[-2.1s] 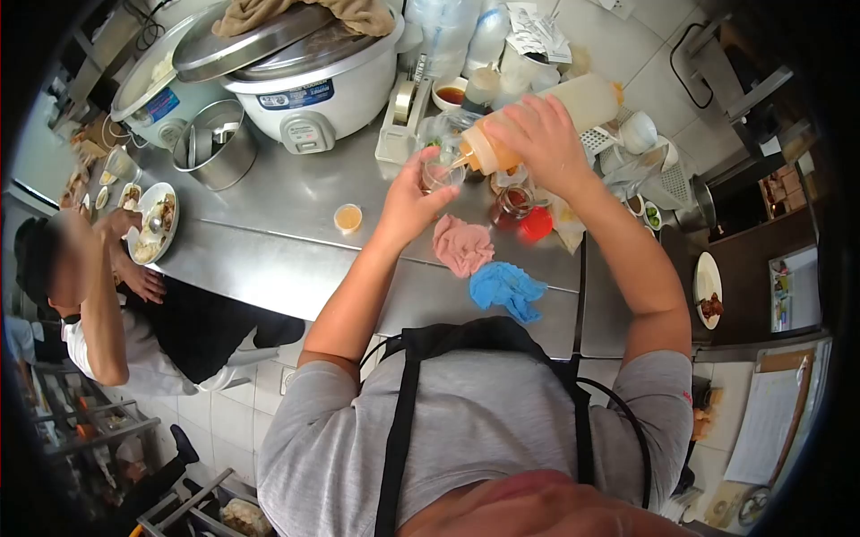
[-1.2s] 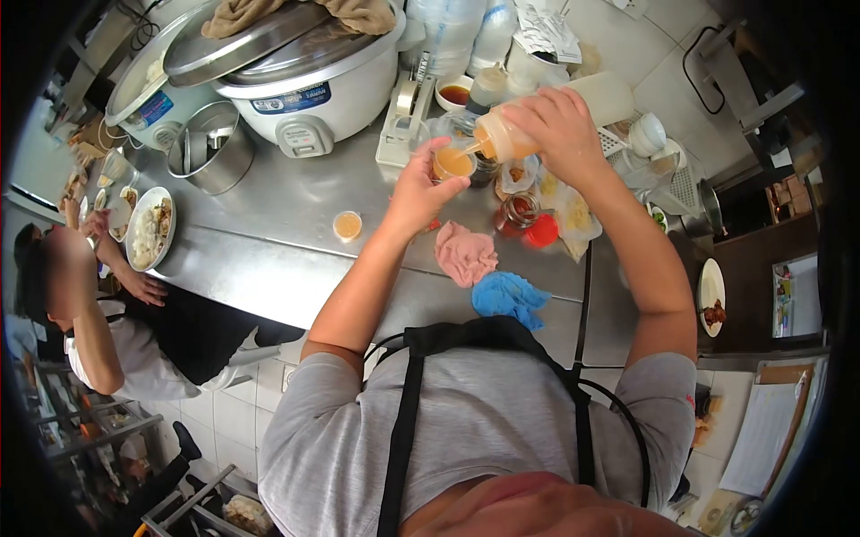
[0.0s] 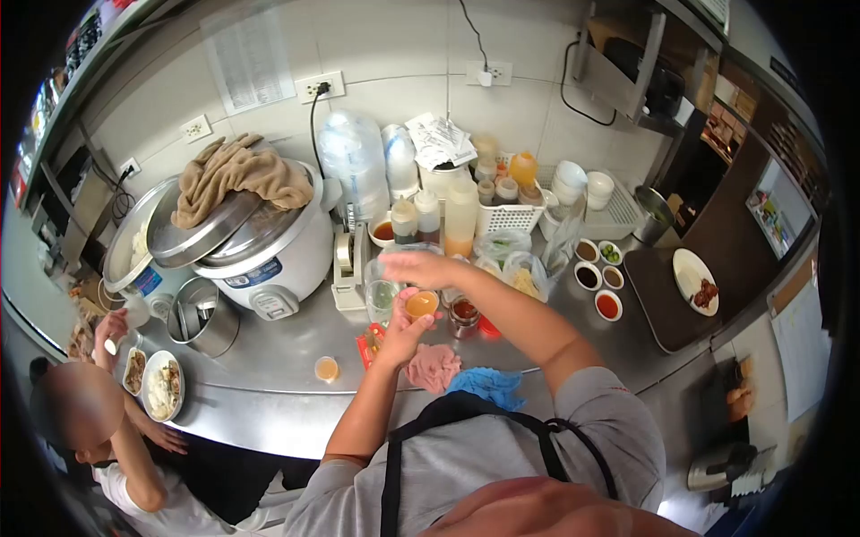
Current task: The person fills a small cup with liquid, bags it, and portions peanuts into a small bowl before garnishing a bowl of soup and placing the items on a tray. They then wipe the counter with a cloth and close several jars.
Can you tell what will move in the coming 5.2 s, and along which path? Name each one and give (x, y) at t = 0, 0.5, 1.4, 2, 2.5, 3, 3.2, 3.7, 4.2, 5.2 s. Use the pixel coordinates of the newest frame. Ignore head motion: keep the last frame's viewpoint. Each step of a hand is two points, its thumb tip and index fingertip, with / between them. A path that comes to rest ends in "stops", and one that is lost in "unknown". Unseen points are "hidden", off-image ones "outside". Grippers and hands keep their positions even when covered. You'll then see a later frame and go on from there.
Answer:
small clear plastic sauce cup: (421, 305) (425, 341) hidden hidden (344, 353) (332, 360) (328, 363) (330, 365) (332, 367) (340, 354)
small clear plastic sauce cup: (327, 368) (327, 368) (327, 368) (327, 368) (328, 368) hidden hidden hidden hidden (347, 360)
left hand: (431, 316)/(417, 290) (442, 356)/(426, 326) (368, 349)/(389, 361) (356, 356)/(354, 358) (316, 366)/(308, 360) (314, 358)/(320, 364) (312, 345)/(301, 341) (326, 342)/(324, 343) (326, 339)/(320, 336) (537, 381)/(530, 350)
right hand: (388, 268)/(383, 262) (419, 334)/(426, 316) (383, 354)/(392, 351) (363, 348)/(368, 352) (336, 345)/(350, 357) (310, 351)/(325, 348) (309, 279)/(320, 274) (400, 137)/(401, 134) (410, 87)/(415, 87) (608, 279)/(624, 264)

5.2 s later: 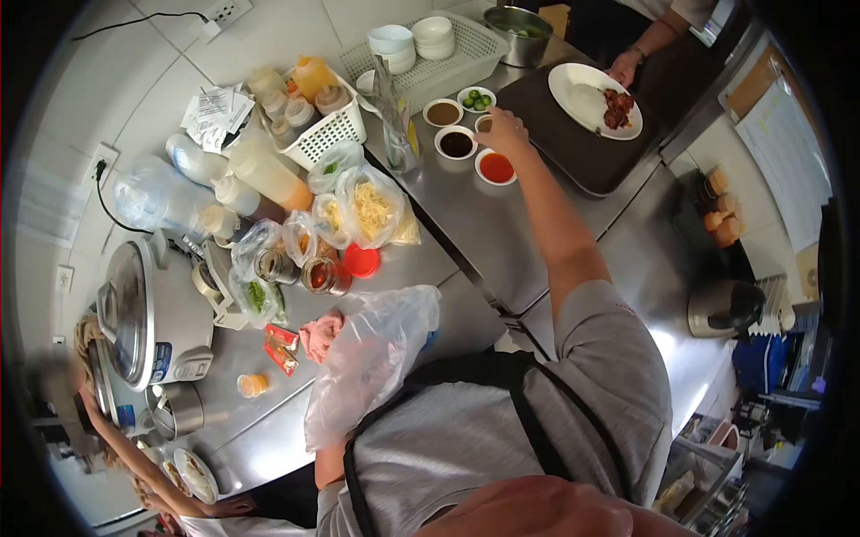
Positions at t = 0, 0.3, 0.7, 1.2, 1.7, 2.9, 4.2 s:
clear plastic bag: (370, 360) (377, 347) (377, 336) (371, 341) (359, 337) (344, 348) (341, 410)
left hand: (383, 363)/(365, 323) (393, 352)/(374, 318) (393, 344)/(378, 315) (390, 339)/(381, 318) (380, 337)/(371, 314) (358, 340)/(350, 319) (353, 415)/(357, 393)
right hand: (478, 138)/(494, 110) (487, 140)/(491, 108) (487, 140)/(487, 111) (490, 143)/(484, 108) (492, 126)/(486, 87) unknown

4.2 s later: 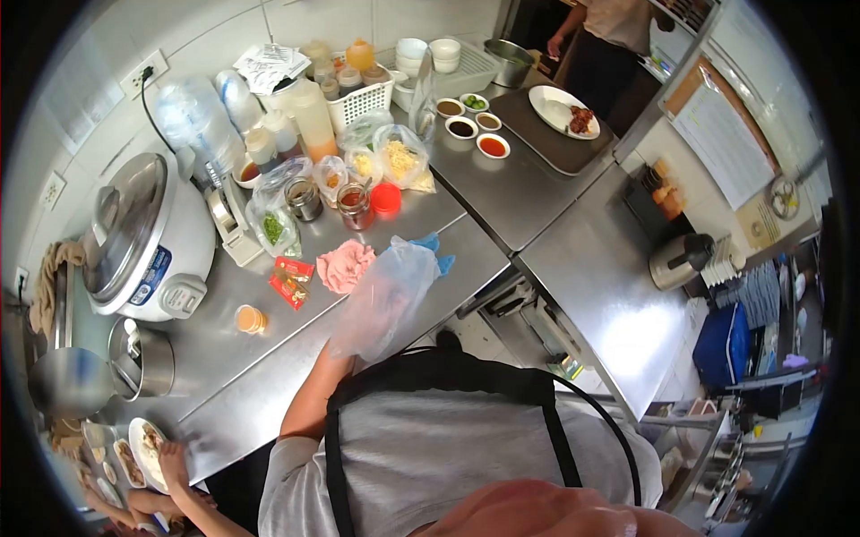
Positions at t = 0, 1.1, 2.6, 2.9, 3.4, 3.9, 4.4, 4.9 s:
small clear plastic sauce cup: (247, 318) (247, 318) (320, 304) (300, 329) (292, 358) (297, 349) (302, 341) hidden
clear plastic bag: (384, 298) (324, 361) (297, 290) (289, 337) (282, 355) (286, 347) (283, 335) (259, 326)
left hand: (398, 300)/(404, 276) (294, 390)/(292, 381) (309, 311)/(304, 311) (316, 329)/(312, 331) (256, 352)/(255, 353) (251, 307)/(254, 307) (231, 320)/(234, 321) (304, 350)/(284, 329)
right hand: (537, 377)/(537, 364) (353, 331)/(330, 330) (325, 312)/(316, 295) (300, 323)/(293, 318) (286, 354)/(281, 348) (290, 344)/(275, 339) (283, 339)/(281, 337) (254, 348)/(242, 345)

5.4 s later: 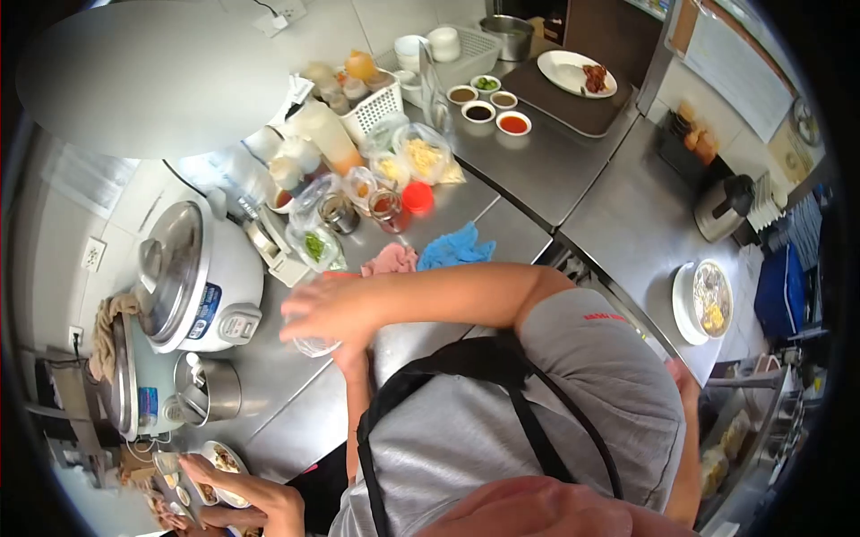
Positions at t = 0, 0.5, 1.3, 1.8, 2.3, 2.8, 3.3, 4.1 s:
small clear plastic sauce cup: hidden hidden hidden (378, 360) (373, 387) (294, 310) hidden hidden
clear plastic bag: (317, 329) (320, 348) (365, 291) (366, 332) (361, 373) (288, 321) (320, 359) (339, 333)
left hand: (354, 328)/(349, 323) (372, 335)/(344, 319) (381, 314)/(385, 311) (354, 333)/(361, 329) (351, 378)/(361, 376) (275, 337)/(280, 344) (316, 366)/(304, 368) (328, 338)/(323, 339)
right hand: (325, 337)/(288, 318) (358, 382)/(317, 348) (343, 245)/(319, 204) (391, 321)/(375, 331) (353, 317)/(344, 316) (304, 363)/(304, 366) (302, 350)/(318, 356) (332, 318)/(330, 325)

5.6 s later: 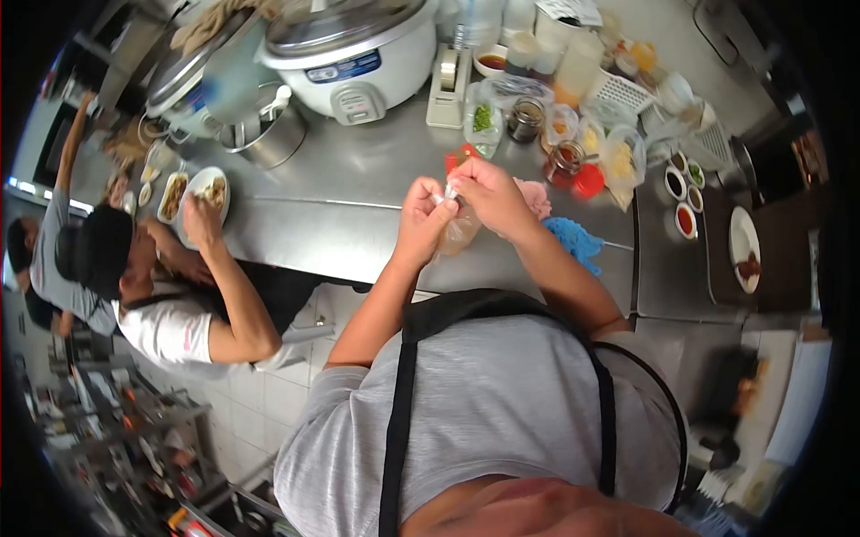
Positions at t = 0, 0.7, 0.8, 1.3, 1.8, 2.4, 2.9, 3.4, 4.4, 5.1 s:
small clear plastic sauce cup: (458, 232) (367, 147) (364, 145) (363, 141) (363, 141) hidden hidden hidden hidden hidden
clear plastic bag: (454, 222) (373, 156) (371, 153) (370, 149) (370, 149) hidden hidden hidden hidden hidden
white tub topped with paper receipts: (567, 19) (567, 19) (567, 19) outside outside (378, 136) stops
white tub of peanuts: hidden hidden hidden hidden (544, 30) (544, 30) (544, 30) (545, 31) outside (481, 212)
round clear plastic tub lid: hidden hidden hidden hidden hidden hidden (541, 26) hidden hidden (483, 208)
left hand: (453, 201)/(442, 198) (373, 160)/(369, 155) (370, 160)/(367, 153) (367, 169)/(350, 142) (376, 171)/(356, 147) (353, 178)/(354, 159) (363, 167)/(346, 151) (350, 163)/(332, 149) (349, 167)/(329, 154) (425, 160)/(461, 182)
right hand: (455, 180)/(450, 183) (505, 45)/(505, 44) (547, 11)/(549, 12) (559, 19)/(559, 21) outside (425, 167)/(422, 158) (559, 20)/(561, 18) (555, 47)/(556, 45) (574, 1)/outside (514, 244)/(514, 239)

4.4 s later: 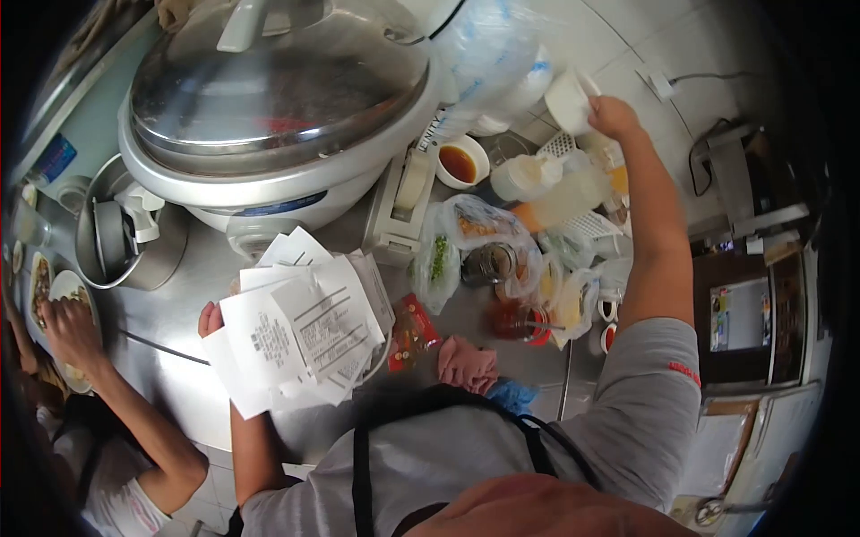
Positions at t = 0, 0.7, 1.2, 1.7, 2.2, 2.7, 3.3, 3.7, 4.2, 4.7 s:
white tub of peanuts: (572, 102) (454, 436) (423, 456) (438, 428) (533, 405) (575, 397) (570, 388) (562, 388) (555, 380) (556, 377)
round clear plastic tub lid: hidden (454, 432) (432, 459) (481, 484) (577, 384) (584, 384) stops
left hand: (257, 327)/(226, 302) (407, 416)/(427, 393) (437, 434)/(443, 415) (447, 433)/(448, 408) (525, 408)/(533, 376) (574, 396)/(579, 374) (570, 386)/(571, 363) (566, 387)/(566, 358) (568, 384)/(558, 357) (558, 386)/(552, 357)
right hand: (594, 116)/(593, 110) (493, 474)/(493, 470) (460, 449)/(468, 436) (518, 491)/(525, 482) (575, 412)/(583, 409) (587, 405)/(592, 393) (626, 370)/(623, 372) (737, 442)/(734, 452) (631, 224)/(624, 227) (595, 204)/(596, 198)

